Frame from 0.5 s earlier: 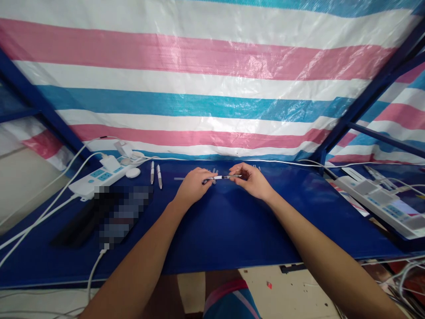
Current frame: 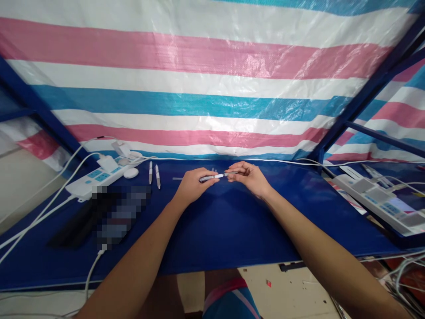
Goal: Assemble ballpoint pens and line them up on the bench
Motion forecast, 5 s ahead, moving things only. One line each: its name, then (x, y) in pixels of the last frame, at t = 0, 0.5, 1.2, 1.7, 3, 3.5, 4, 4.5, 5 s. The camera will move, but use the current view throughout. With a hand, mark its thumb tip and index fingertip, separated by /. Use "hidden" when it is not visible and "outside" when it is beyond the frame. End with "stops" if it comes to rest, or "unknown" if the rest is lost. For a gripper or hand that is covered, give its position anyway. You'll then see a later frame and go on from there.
white pen barrel: (212, 177) (213, 177) (209, 174) (210, 174) (212, 166) (213, 165) (212, 166) (214, 167) (207, 166)
pen tip with refill: (229, 175) (229, 174) (227, 174) (228, 173) (222, 182) (222, 181) (222, 184) (220, 183) (215, 182)
left hand: (217, 180)/(218, 176) (217, 180)/(219, 175) (219, 177)/(216, 173) (219, 178)/(216, 173) (216, 171)/(216, 164) (218, 175)/(218, 164) (220, 176)/(218, 169) (220, 176)/(216, 161) (212, 170)/(201, 149)
right hand: (231, 176)/(232, 170) (232, 171)/(229, 171) (231, 173)/(230, 176) (232, 172)/(232, 177) (222, 186)/(223, 186) (222, 186)/(223, 188) (221, 190)/(221, 190) (220, 189)/(220, 193) (222, 180)/(219, 189)

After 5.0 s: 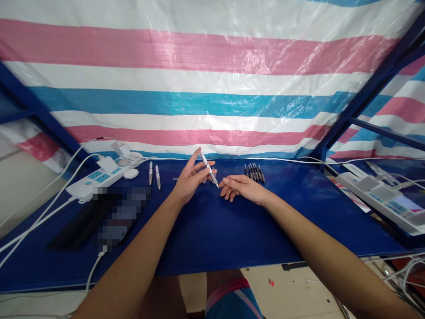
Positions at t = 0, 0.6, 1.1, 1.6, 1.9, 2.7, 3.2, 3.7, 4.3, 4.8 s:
white pen barrel: (207, 166) (169, 163) (157, 166) (166, 167) (167, 166) (170, 170) (173, 169) (173, 169) (174, 167) (169, 166)
white ballpoint pen: (151, 173) (151, 173) (151, 173) (148, 161) (150, 161) (157, 163) stops
white ballpoint pen: (158, 177) hidden hidden hidden (162, 164) (164, 168) (166, 171) (166, 166) stops
left hand: (212, 170)/(200, 148) (172, 169)/(173, 165) (162, 176)/(163, 170) (163, 180)/(167, 168) (163, 181)/(168, 170) (167, 183)/(164, 167) (162, 183)/(162, 166) (163, 171)/(164, 163) (171, 172)/(167, 170) (171, 171)/(166, 174)

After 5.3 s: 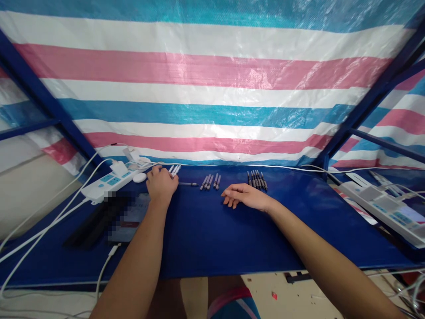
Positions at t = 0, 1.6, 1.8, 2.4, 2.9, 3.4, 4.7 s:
translucent gray pen barrel: (189, 184) (187, 180) (185, 171) (194, 173) (205, 181) (205, 177) (212, 179)
pen tip with refill: (248, 178) (248, 178) (248, 178) (243, 178) (229, 179) (230, 179) (233, 182)
left hand: (177, 175)/(172, 177) (190, 182)/(192, 179) (192, 173)/(189, 170) (199, 166)/(197, 160) (214, 182)/(214, 177) (213, 179)/(212, 176) (217, 184)/(216, 173)
right hand: (225, 192)/(223, 199) (244, 169)/(241, 176) unknown

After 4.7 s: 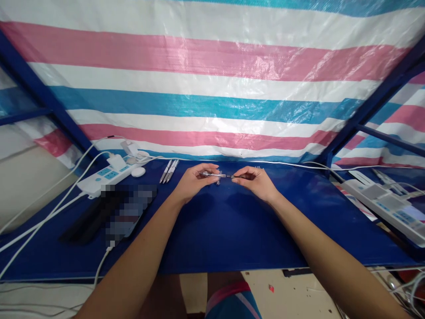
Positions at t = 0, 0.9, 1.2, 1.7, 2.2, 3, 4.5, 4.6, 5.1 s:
right hand: (234, 182)/(236, 177) (233, 183)/(236, 177) (233, 182)/(236, 176) (233, 182)/(235, 177) (232, 182)/(235, 177) (234, 177)/(234, 177) (237, 171)/(235, 186) (237, 173)/(234, 182) (236, 172)/(233, 188)

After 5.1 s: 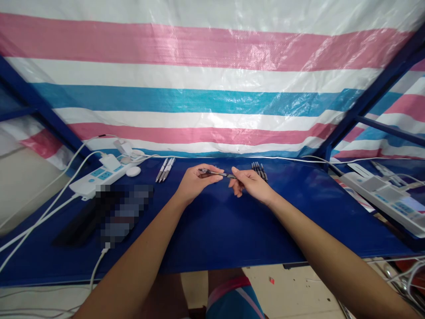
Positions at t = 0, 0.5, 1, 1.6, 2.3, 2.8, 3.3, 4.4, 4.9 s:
translucent gray pen barrel: (212, 173) (214, 173) (208, 168) (193, 163) (187, 166) (186, 164) (184, 166) (175, 167) (175, 167)
pen tip with refill: (230, 176) (230, 177) (214, 179) (195, 175) hidden hidden hidden hidden hidden
left hand: (222, 178)/(219, 172) (222, 178)/(219, 173) (208, 164)/(203, 149) (196, 160)/(194, 150) (190, 173)/(190, 169) (189, 173)/(192, 169) (182, 172)/(184, 169) (198, 178)/(197, 173) (200, 168)/(201, 166)
right hand: (233, 168)/(230, 185) (232, 169)/(231, 187) (235, 164)/(231, 176) (233, 167)/(230, 178) (231, 169)/(229, 180) (231, 170)/(229, 180) (230, 170)/(229, 180) (229, 173)/(229, 181) (240, 168)/(242, 173)

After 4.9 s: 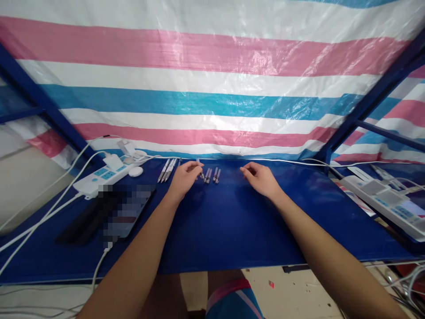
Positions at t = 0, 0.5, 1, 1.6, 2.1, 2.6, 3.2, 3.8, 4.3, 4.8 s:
translucent gray pen barrel: (201, 169) (202, 170) (208, 171) (208, 171) (210, 177) stops
pen tip with refill: (249, 171) (245, 173) (238, 166) (234, 172) (234, 177) (233, 177) (233, 177) (234, 177) (232, 175) (235, 177)
left hand: (202, 169)/(203, 167) (206, 167)/(205, 166) (217, 174)/(218, 167) (217, 175)/(216, 170) (221, 180)/(221, 175) stops
right hand: (241, 170)/(243, 174) (248, 177)/(252, 178) (241, 172)/(242, 171) (238, 176)/(239, 174) (233, 182)/(235, 176) (231, 182)/(234, 177) (235, 173)/(235, 176) (235, 169)/(234, 186) (236, 171)/(233, 175) (236, 168)/(235, 187)

